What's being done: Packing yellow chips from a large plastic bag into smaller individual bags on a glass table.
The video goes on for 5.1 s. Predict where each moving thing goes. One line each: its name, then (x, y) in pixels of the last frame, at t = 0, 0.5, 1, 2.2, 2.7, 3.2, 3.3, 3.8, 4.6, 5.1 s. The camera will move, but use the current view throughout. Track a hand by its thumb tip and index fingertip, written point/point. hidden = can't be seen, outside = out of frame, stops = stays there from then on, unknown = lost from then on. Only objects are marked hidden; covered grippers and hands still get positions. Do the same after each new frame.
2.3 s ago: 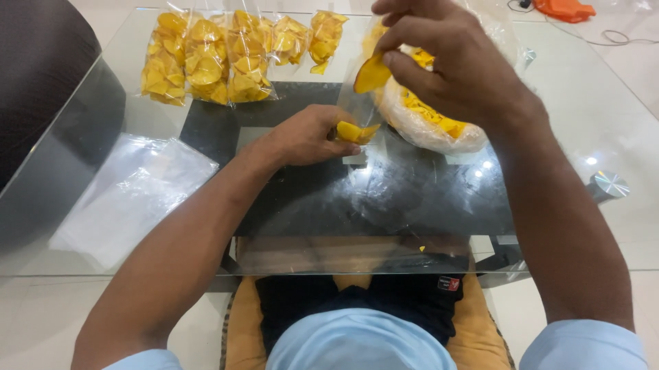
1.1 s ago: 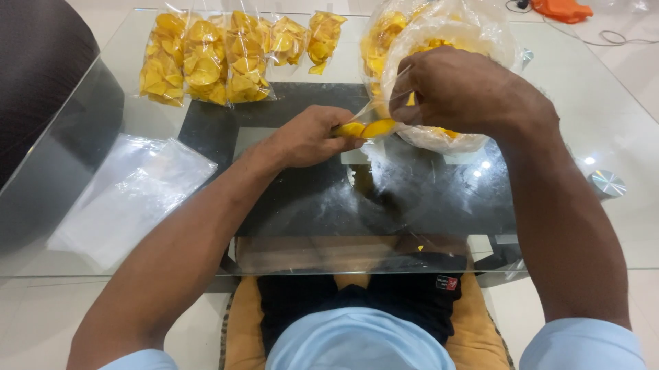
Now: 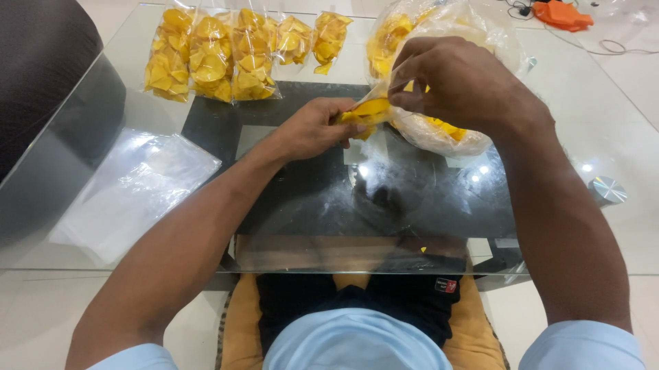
left hand: (366, 128)/(368, 130) (368, 141)/(373, 131) (364, 129)/(364, 122) (365, 123)/(370, 121) (368, 134)/(378, 133) (371, 138)/(381, 107) (367, 137)/(373, 109) (351, 134)/(346, 122) (352, 137)/(351, 126) (351, 137)/(351, 127)
right hand: (392, 103)/(391, 87) (380, 119)/(375, 105) (377, 104)/(381, 88) (381, 80)/(394, 102) (389, 86)/(394, 84) (390, 79)/(397, 74) (393, 80)/(399, 75) (425, 90)/(423, 75) (438, 99)/(419, 95) (422, 107)/(417, 106)

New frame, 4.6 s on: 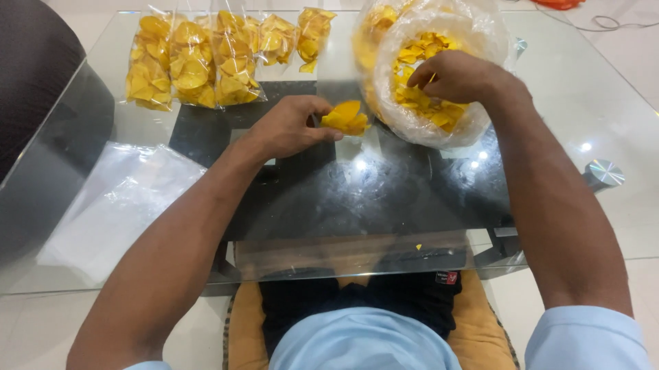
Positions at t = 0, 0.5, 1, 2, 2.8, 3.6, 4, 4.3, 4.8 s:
pinch of yellow chips: hidden hidden hidden hidden hidden (426, 72) outside (363, 12) (368, 34)
right hand: (426, 90)/(407, 88) (411, 100)/(406, 99) (424, 114)/(422, 111) (428, 108)/(417, 104) (415, 107)/(412, 95) (429, 80)/(426, 67) (405, 5)/(414, 11) (366, 30)/(359, 10) (369, 42)/(356, 24)

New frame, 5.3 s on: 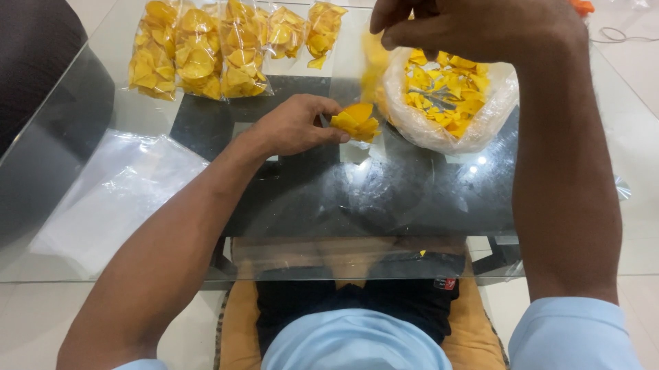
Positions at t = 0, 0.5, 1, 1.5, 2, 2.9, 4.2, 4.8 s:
large round yellow chips: hidden hidden hidden hidden hidden hidden (446, 53) (401, 6)
right hand: (384, 35)/(378, 31) (399, 14)/(395, 18) (428, 77)/(418, 46) (428, 76)/(427, 78) (446, 82)/(426, 71) (442, 85)/(426, 74) (463, 38)/(458, 38) (464, 5)/(468, 12)

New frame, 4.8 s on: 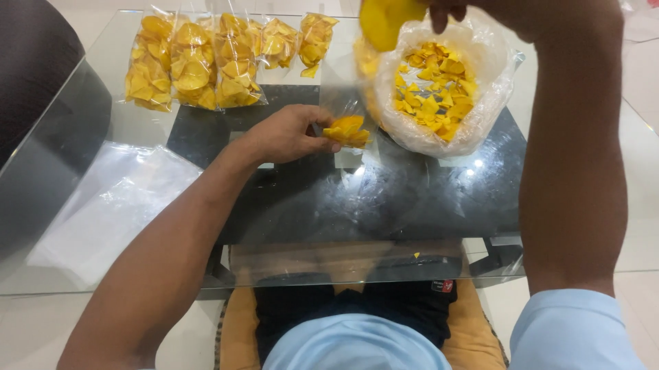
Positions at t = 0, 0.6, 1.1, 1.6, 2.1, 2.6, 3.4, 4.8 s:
large round yellow chips: (386, 20) (357, 77) (358, 73) (348, 117) hidden hidden hidden hidden
left hand: (337, 145)/(340, 131) (338, 146)/(342, 136) (339, 148)/(342, 132) (340, 147)/(344, 135) (354, 119)/(361, 107) (354, 120)/(360, 112) (348, 139)/(352, 122) (346, 145)/(348, 133)
right hand: (446, 17)/(450, 23) (370, 61)/(367, 55) (370, 63)/(363, 54) (346, 69)/(361, 64) (365, 80)/(360, 83) (366, 81)/(362, 81) (418, 36)/(418, 47) (399, 80)/(405, 78)

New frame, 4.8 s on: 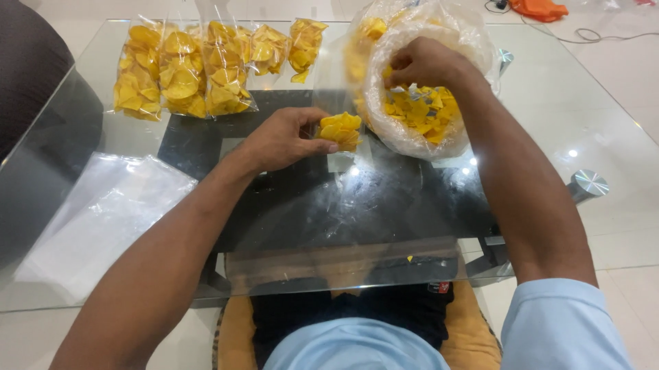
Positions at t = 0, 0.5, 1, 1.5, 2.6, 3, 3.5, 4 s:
small stack of yellow chips: hidden hidden hidden hidden (399, 79) (413, 73) (361, 9) (348, 38)
right hand: (387, 81)/(394, 80) (410, 76)/(405, 74) (407, 67)/(403, 69) (394, 82)/(391, 66) (401, 89)/(397, 83) (415, 81)/(416, 82) (371, 21)/(382, 3) (356, 51)/(354, 29)

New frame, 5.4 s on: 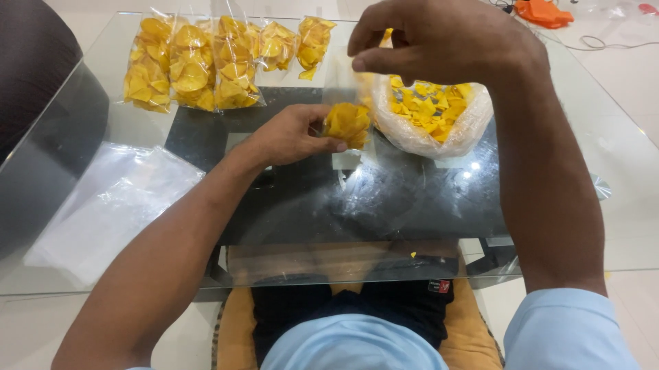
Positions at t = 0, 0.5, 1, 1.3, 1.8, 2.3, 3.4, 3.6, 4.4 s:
small clear bag of chips: (347, 120) (350, 123) (348, 116) (340, 107) (346, 117) (347, 119) (436, 154) (425, 141) (430, 138)
left hand: (344, 146)/(348, 132) (362, 128)/(365, 104) (356, 129)/(358, 98) (349, 136)/(349, 99) (346, 139)/(342, 120) (348, 141)/(341, 129) (423, 65)/(436, 62) (405, 73)/(419, 73) (447, 30)/(457, 30)
right hand: (358, 64)/(355, 52) (355, 83)/(345, 85) (364, 72)/(354, 70) (366, 56)/(359, 55) (400, 34)/(395, 41) (411, 77)/(408, 65) (422, 176)/(407, 147) (421, 168)/(406, 142) (428, 159)/(409, 133)

